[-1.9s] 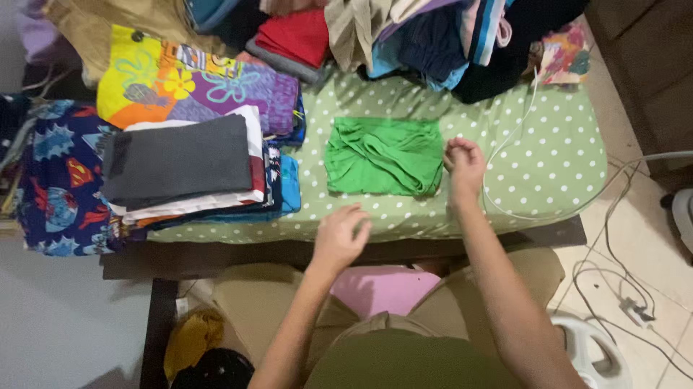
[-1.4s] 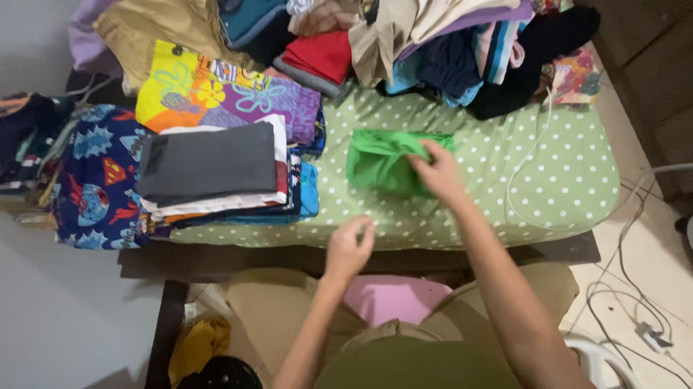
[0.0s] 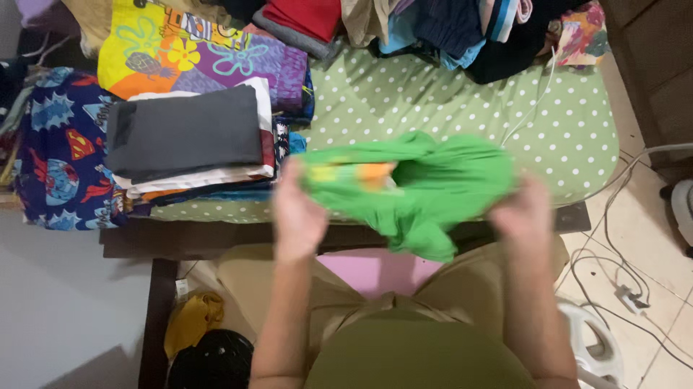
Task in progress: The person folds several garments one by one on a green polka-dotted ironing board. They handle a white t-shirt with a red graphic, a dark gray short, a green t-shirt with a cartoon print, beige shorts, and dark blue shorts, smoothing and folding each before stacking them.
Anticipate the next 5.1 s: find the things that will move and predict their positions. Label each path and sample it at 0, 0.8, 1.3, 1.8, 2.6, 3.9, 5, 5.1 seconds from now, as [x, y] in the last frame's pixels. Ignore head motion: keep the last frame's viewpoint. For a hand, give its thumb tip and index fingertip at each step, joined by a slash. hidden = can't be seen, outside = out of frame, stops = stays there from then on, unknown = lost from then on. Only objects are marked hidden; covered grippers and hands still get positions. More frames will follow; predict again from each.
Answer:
green sleeveless shirt with cartoon lion print: [412, 186] [397, 207] [474, 187] [389, 220] [383, 232] [406, 176] [382, 138] [375, 171]
left hand: [294, 169]/[306, 165] [383, 183]/[345, 132] [392, 204]/[398, 188] [383, 200]/[413, 182] [371, 195]/[400, 191] [305, 182]/[377, 130] [353, 155]/[368, 139] [367, 162]/[387, 151]
right hand: [514, 164]/[497, 154] [443, 170]/[426, 165] [525, 196]/[507, 170] [388, 322]/[371, 313] [392, 301]/[382, 297] [489, 170]/[469, 149] [450, 162]/[437, 145] [422, 183]/[422, 155]

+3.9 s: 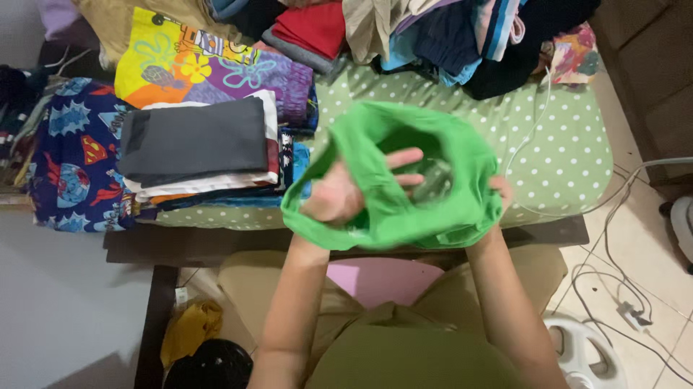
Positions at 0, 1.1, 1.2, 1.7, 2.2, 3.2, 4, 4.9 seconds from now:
green sleeveless shirt with cartoon lion print: [398, 182] [376, 147] [370, 179] [335, 206] [352, 210] [398, 204] [416, 144] [396, 175]
left hand: [301, 184]/[369, 137] [348, 164]/[363, 148] [362, 170]/[381, 159] [357, 165]/[376, 138] [327, 207]/[344, 186] [320, 165]/[342, 154] [281, 144]/[293, 139] [344, 173]/[327, 135]
right hand: [479, 177]/[459, 158] [441, 169]/[429, 154] [414, 190]/[415, 164] [457, 161]/[429, 162] [455, 198]/[432, 184] [508, 178]/[479, 148] [531, 140]/[512, 132] [523, 143]/[464, 141]

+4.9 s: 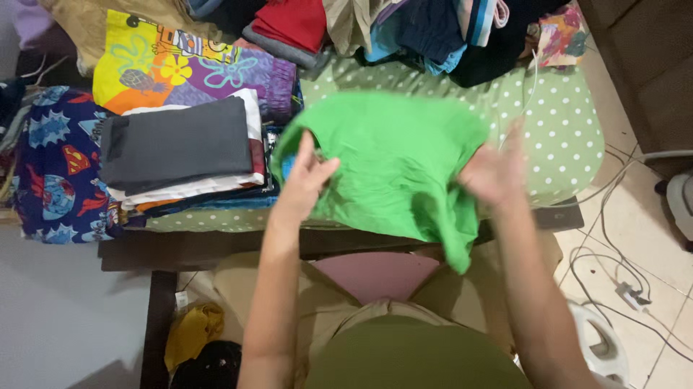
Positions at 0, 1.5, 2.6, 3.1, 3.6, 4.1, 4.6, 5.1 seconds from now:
green sleeveless shirt with cartoon lion print: [388, 164] [414, 167] [427, 167] [415, 27] [389, 148] [378, 153] [371, 154] [382, 153]
left hand: [334, 165]/[315, 126] [306, 150]/[304, 117] [284, 145]/[279, 116] [259, 10]/outside [335, 222]/[346, 212] [313, 203]/[308, 188] [283, 217]/[279, 213] [348, 235]/[359, 225]
right hand: [518, 127]/[458, 127] [524, 125]/[533, 86] [588, 99]/[596, 55] outside [501, 210]/[490, 200] [448, 136]/[464, 126] [449, 160]/[461, 158] [458, 208]/[478, 180]

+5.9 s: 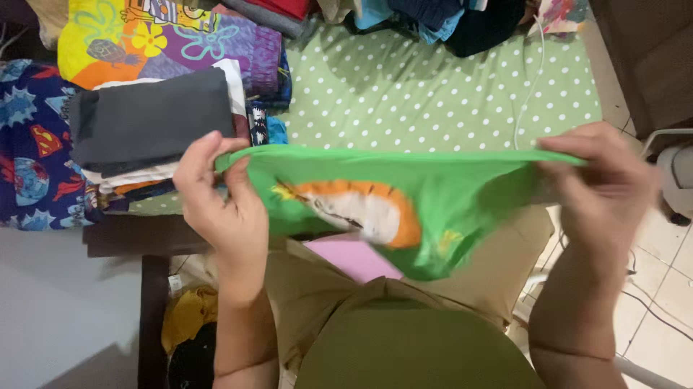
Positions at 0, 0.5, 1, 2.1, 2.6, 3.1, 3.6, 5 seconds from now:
green sleeveless shirt with cartoon lion print: [395, 203] [420, 147] [441, 17] [380, 115] [384, 115] [386, 116] [385, 120] [383, 114]
left hand: [239, 168]/[218, 157] [298, 136]/[255, 106] [273, 31]/[288, 22] [345, 139]/[328, 143] [345, 139]/[330, 137] [362, 161]/[352, 129] [346, 91]/[342, 74] [338, 63]/[335, 49]
right hand: [561, 164]/[565, 155] [620, 90]/[642, 86] [617, 25]/[620, 10] [475, 112]/[483, 115] [469, 117]/[487, 104] [417, 151]/[425, 121] [466, 70]/[474, 77] [453, 45]/[475, 26]

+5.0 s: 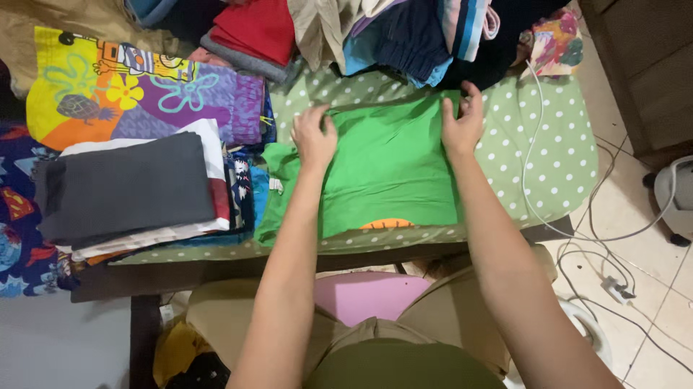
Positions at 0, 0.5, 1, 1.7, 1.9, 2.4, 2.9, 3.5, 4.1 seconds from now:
green sleeveless shirt with cartoon lion print: [377, 168] [373, 161] [375, 161] [384, 159] [386, 158] [374, 180] [377, 180] [396, 183] [416, 181]
left hand: [328, 119]/[326, 106] [323, 95]/[320, 93] [323, 94]/[307, 102] [330, 108]/[323, 97] [329, 114]/[326, 103] [338, 188]/[345, 173] [346, 144]/[341, 139] [310, 153]/[307, 148] [335, 220]/[327, 207]
right hand: [445, 100]/[466, 82] [450, 99]/[463, 91] [460, 92]/[467, 89] [447, 105]/[456, 96] [457, 105]/[463, 99] [464, 161]/[484, 156] [458, 144]/[474, 148] [498, 149]/[511, 148] [508, 161]/[535, 160]

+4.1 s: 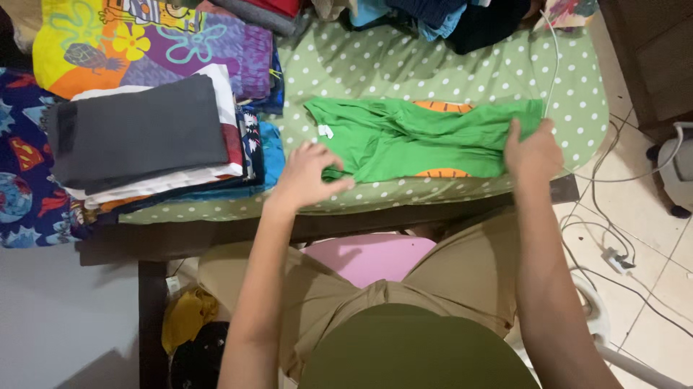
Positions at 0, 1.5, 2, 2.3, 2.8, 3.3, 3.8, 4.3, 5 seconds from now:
left hand: [340, 176]/[333, 164] [325, 110]/[312, 100] [312, 96]/[314, 105] [308, 95]/[312, 96] [318, 96]/[310, 92] [318, 96]/[318, 96] [318, 101]/[307, 91] [317, 97]/[315, 94] [318, 119]/[319, 105]
right hand: [516, 121]/[543, 120] [388, 141]/[387, 127] [387, 141]/[387, 129] [387, 142]/[387, 129] [387, 143]/[387, 131] [387, 144]/[387, 132] [387, 146]/[386, 134] [387, 145]/[388, 131] [442, 151]/[441, 141]

